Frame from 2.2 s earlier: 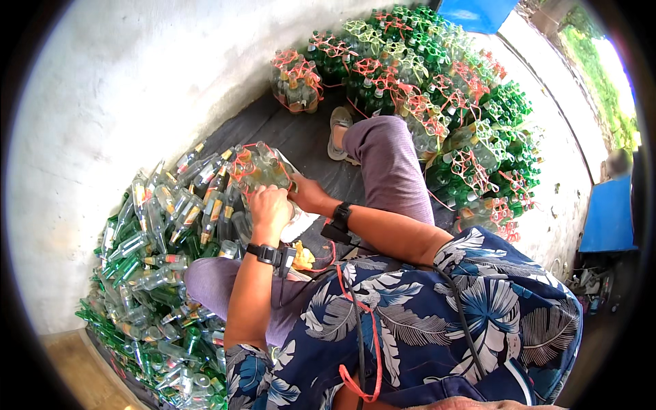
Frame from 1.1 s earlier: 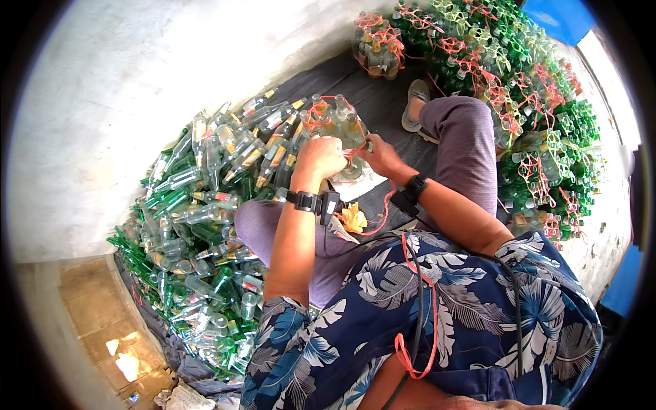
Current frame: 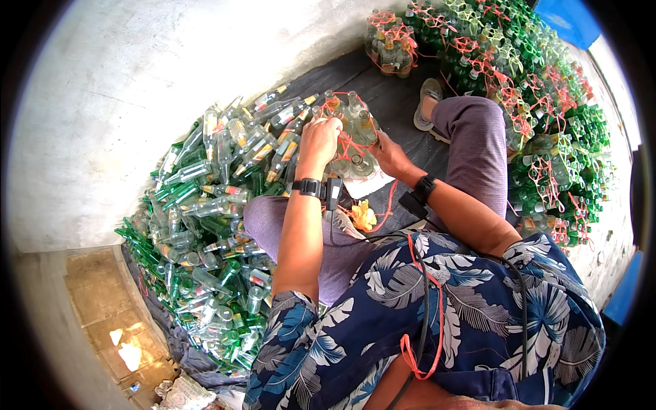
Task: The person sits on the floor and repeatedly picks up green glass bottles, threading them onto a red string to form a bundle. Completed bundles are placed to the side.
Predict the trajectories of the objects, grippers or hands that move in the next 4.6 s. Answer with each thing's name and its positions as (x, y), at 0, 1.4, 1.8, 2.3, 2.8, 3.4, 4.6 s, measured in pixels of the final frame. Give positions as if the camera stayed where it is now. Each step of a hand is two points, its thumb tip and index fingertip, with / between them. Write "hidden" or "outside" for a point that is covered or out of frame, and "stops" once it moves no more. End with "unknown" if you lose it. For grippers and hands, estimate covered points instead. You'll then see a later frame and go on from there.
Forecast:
left hand: (339, 131)/(337, 129) (340, 132)/(342, 127) (338, 143)/(331, 123) (364, 165)/(325, 149) (347, 153)/(313, 149) (345, 164)/(337, 153) (348, 156)/(348, 147)
right hand: (369, 146)/(369, 133) (376, 147)/(371, 132) (377, 148)/(376, 135) (371, 145)/(366, 134) (364, 156)/(362, 142) (365, 167)/(366, 170) (373, 160)/(371, 165)

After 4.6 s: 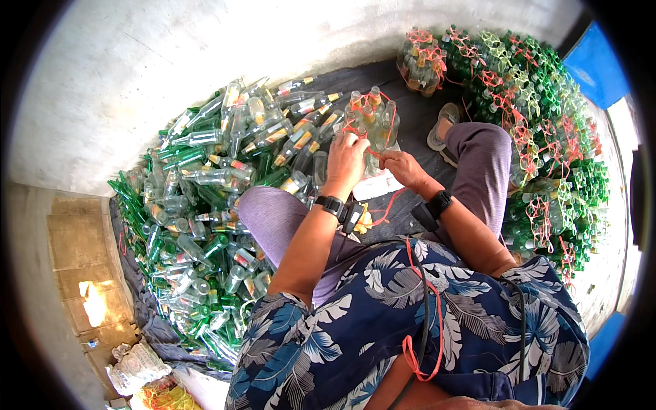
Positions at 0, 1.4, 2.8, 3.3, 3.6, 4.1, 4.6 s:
bundle of clear glass bottles: (369, 125) (369, 124) (367, 126) (376, 139) (384, 132) (378, 134) (376, 134)
red plastic string: (393, 200) (398, 191) (396, 200) (395, 206) (390, 217) stops
left hand: (364, 154)/(366, 145) (372, 146)/(371, 144) (365, 152)/(329, 132) (351, 148)/(342, 120) (365, 140)/(362, 125) (372, 160)/(373, 159) (371, 160)/(372, 159)
right hand: (386, 163)/(383, 168) (390, 145)/(389, 148) (384, 147)/(375, 148) (376, 162)/(371, 159) (379, 163)/(375, 160) (375, 162)/(374, 166) (374, 163)/(374, 161)

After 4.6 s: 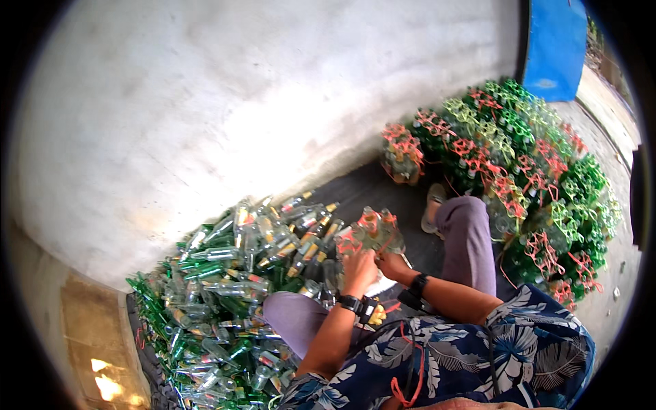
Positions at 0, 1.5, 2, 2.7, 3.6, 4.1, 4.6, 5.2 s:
red plastic string: (393, 306) (398, 297) (371, 257) stops
left hand: (370, 260)/(371, 259) (355, 256)/(357, 256) (351, 248)/(348, 247) (347, 236)/(348, 239) (357, 236)/(358, 235) (357, 236)/(358, 234) (353, 238)/(355, 233) (367, 261)/(367, 257)

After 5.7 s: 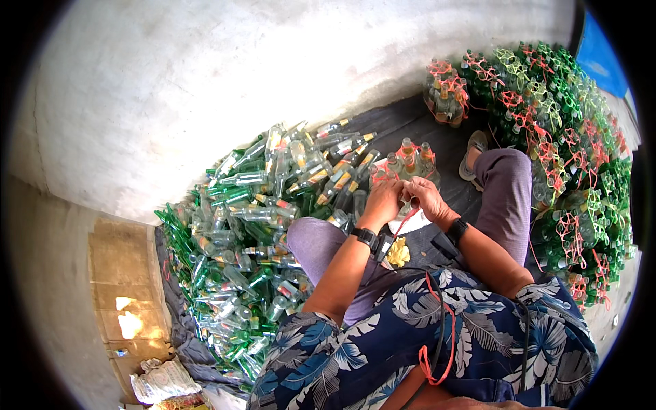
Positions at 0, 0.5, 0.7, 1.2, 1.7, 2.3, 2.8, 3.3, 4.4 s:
red plastic string: (408, 213) (414, 230) (413, 232) (420, 230) (420, 209) (421, 173) (426, 177) (435, 218) (440, 219)
left hand: (404, 196)/(403, 191) (402, 201)/(403, 192) (401, 201)/(403, 192) (403, 199)/(404, 192) (410, 192)/(406, 190) (408, 185)/(404, 186) (408, 182)/(405, 183) (408, 181)/(407, 179) (404, 195)/(372, 185)
right hand: (407, 184)/(408, 196) (407, 190)/(410, 202) (409, 191)/(413, 204) (415, 184)/(420, 196) (429, 167)/(428, 179) (430, 167)/(430, 179) (428, 176)/(429, 183) (426, 178)/(425, 181) (424, 178)/(425, 169)

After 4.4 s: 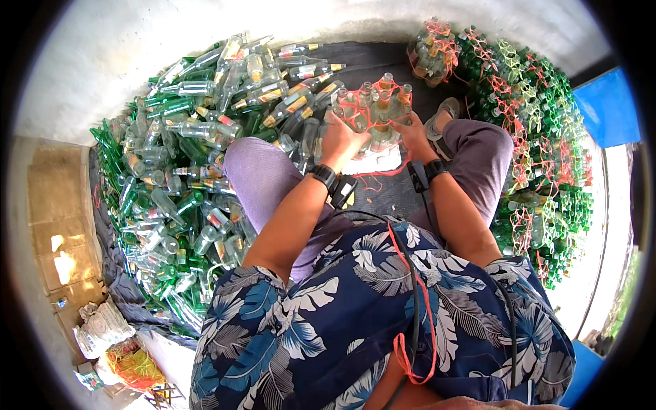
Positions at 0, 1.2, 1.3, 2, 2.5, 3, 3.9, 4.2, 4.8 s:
red plastic string: (398, 169) (386, 181) (382, 182) (370, 184) (379, 175) (393, 136) (394, 129) (402, 129) (379, 129)
left hand: (368, 134)/(335, 115) (380, 125)/(381, 123) (376, 127)/(377, 127) (375, 127)/(371, 129) (371, 116)/(365, 116) (370, 110)/(372, 111) (358, 112)/(367, 113) (361, 111)/(367, 114) (370, 99)/(367, 96)
right hand: (392, 123)/(394, 115) (385, 129)/(397, 112) (382, 130)/(392, 115) (376, 129)/(395, 112) (378, 127)/(380, 111) (394, 142)/(395, 137) (406, 131)/(405, 141) (413, 130)/(416, 132) (382, 139)/(377, 147)

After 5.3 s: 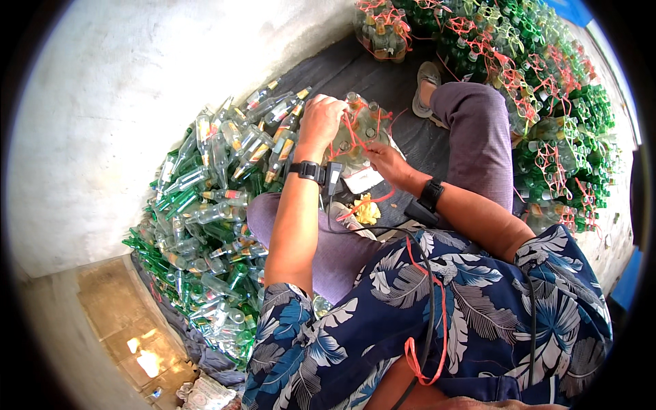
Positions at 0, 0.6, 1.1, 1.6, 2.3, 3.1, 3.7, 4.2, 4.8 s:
bundle of clear glass bottles: (358, 128) (362, 131) (356, 132) (346, 131) (346, 133) stops
red plastic string: (360, 143) (357, 146) (387, 193) (385, 191) (385, 192) (389, 164) (395, 160) (398, 164) (342, 157)
left hand: (343, 112)/(345, 110) (352, 113)/(348, 107) (339, 113)/(336, 111) (353, 149)/(359, 135) (353, 146)/(358, 137) (356, 141)/(360, 135) (358, 142)/(361, 135) (381, 175)/(379, 166) (285, 159)/(289, 155)
right hand: (365, 153)/(365, 161) (364, 160)/(358, 159) (373, 157)/(371, 158) (371, 157)/(372, 157) (378, 166)/(378, 162) (382, 124)/(378, 127) (383, 114)/(387, 118) (384, 125)/(382, 126) (385, 127)/(380, 129)

